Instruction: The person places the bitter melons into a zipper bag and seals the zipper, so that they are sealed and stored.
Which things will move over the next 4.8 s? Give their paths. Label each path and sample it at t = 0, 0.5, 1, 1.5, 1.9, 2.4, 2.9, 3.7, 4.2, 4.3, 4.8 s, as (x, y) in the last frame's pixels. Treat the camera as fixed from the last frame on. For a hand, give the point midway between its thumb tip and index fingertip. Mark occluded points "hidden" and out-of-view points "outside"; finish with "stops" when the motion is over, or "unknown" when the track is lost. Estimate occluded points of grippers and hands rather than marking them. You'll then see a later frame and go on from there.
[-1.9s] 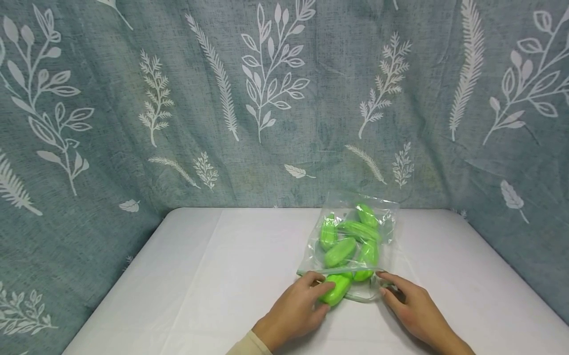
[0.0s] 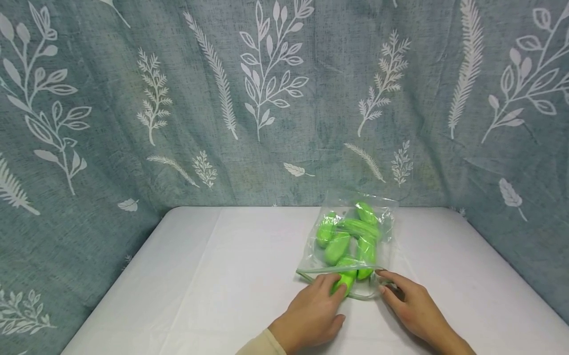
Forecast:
green bitter melon: (345, 276) (347, 272) (347, 269) (348, 265) (349, 265) (349, 266) (349, 261) (349, 254) stops
right hand: (380, 274) (380, 274) (380, 274) (380, 274) (380, 273) (380, 273) (380, 274) (392, 275) (397, 277) (398, 278) (402, 286)

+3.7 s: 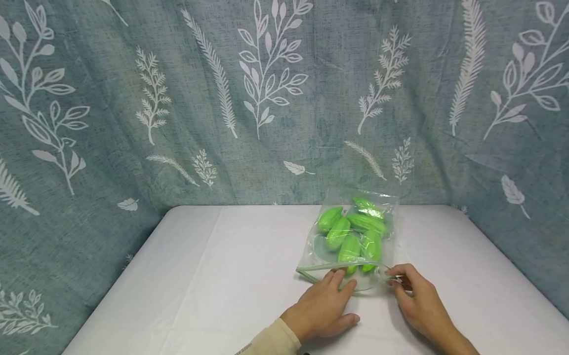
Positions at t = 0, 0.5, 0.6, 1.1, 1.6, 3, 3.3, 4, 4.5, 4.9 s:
left hand: (361, 293) (359, 294) (359, 293) (356, 291) (360, 288) (394, 281) (396, 280) stops
right hand: (393, 274) (398, 275) (399, 276) (403, 284) (406, 284) stops

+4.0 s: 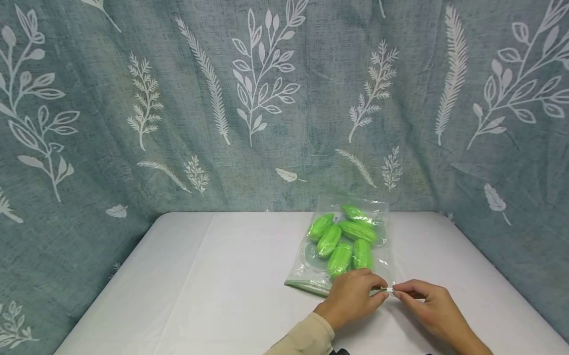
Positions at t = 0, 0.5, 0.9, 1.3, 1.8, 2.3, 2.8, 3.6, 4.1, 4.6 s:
left hand: (390, 285) (393, 285) (390, 284) (387, 283) (383, 282) (380, 283) (376, 283) (366, 280) (360, 279) (357, 277)

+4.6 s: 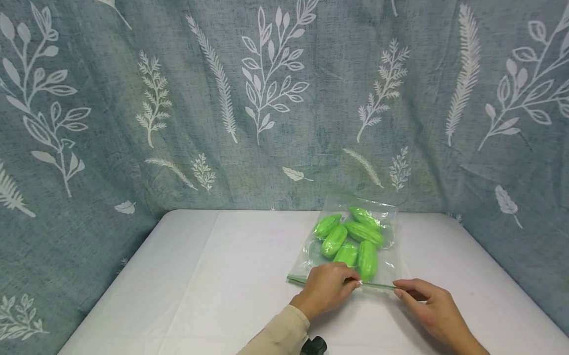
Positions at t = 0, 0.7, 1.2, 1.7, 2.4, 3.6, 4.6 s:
left hand: (365, 278) (358, 279) (352, 277) (342, 275) (328, 272) (314, 271) (309, 272)

